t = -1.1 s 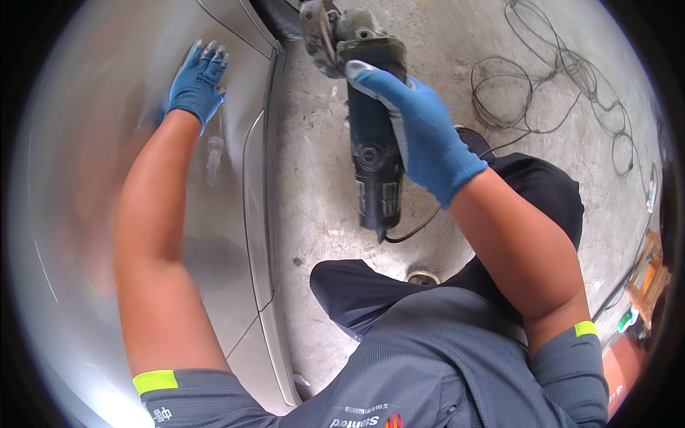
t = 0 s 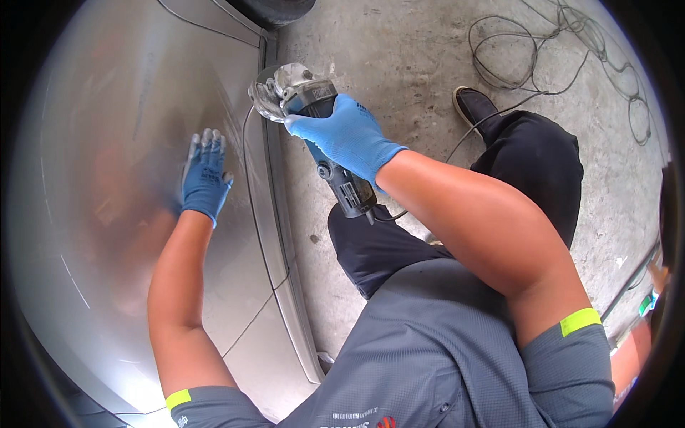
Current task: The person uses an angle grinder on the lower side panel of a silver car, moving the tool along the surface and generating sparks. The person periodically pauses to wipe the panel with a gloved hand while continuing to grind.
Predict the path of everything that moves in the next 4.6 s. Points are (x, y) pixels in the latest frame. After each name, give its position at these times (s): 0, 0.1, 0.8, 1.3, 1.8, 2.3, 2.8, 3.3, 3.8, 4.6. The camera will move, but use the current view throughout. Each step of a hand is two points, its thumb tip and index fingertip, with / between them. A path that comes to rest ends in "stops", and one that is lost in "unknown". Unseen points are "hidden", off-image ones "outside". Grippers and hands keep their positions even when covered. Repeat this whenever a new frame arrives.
corded angle grinder: (318, 131) (319, 134) (283, 151) (271, 160) (266, 164) (265, 169) (263, 160) (265, 167) (261, 157) (258, 161)
right hand: (291, 127)/(317, 123) (292, 134)/(317, 128) (279, 171)/(284, 140) (272, 179)/(274, 150) (268, 182)/(269, 156) (264, 187)/(266, 161) (259, 184)/(262, 161) (262, 185)/(262, 159) (256, 179)/(259, 159) (252, 179)/(254, 159)

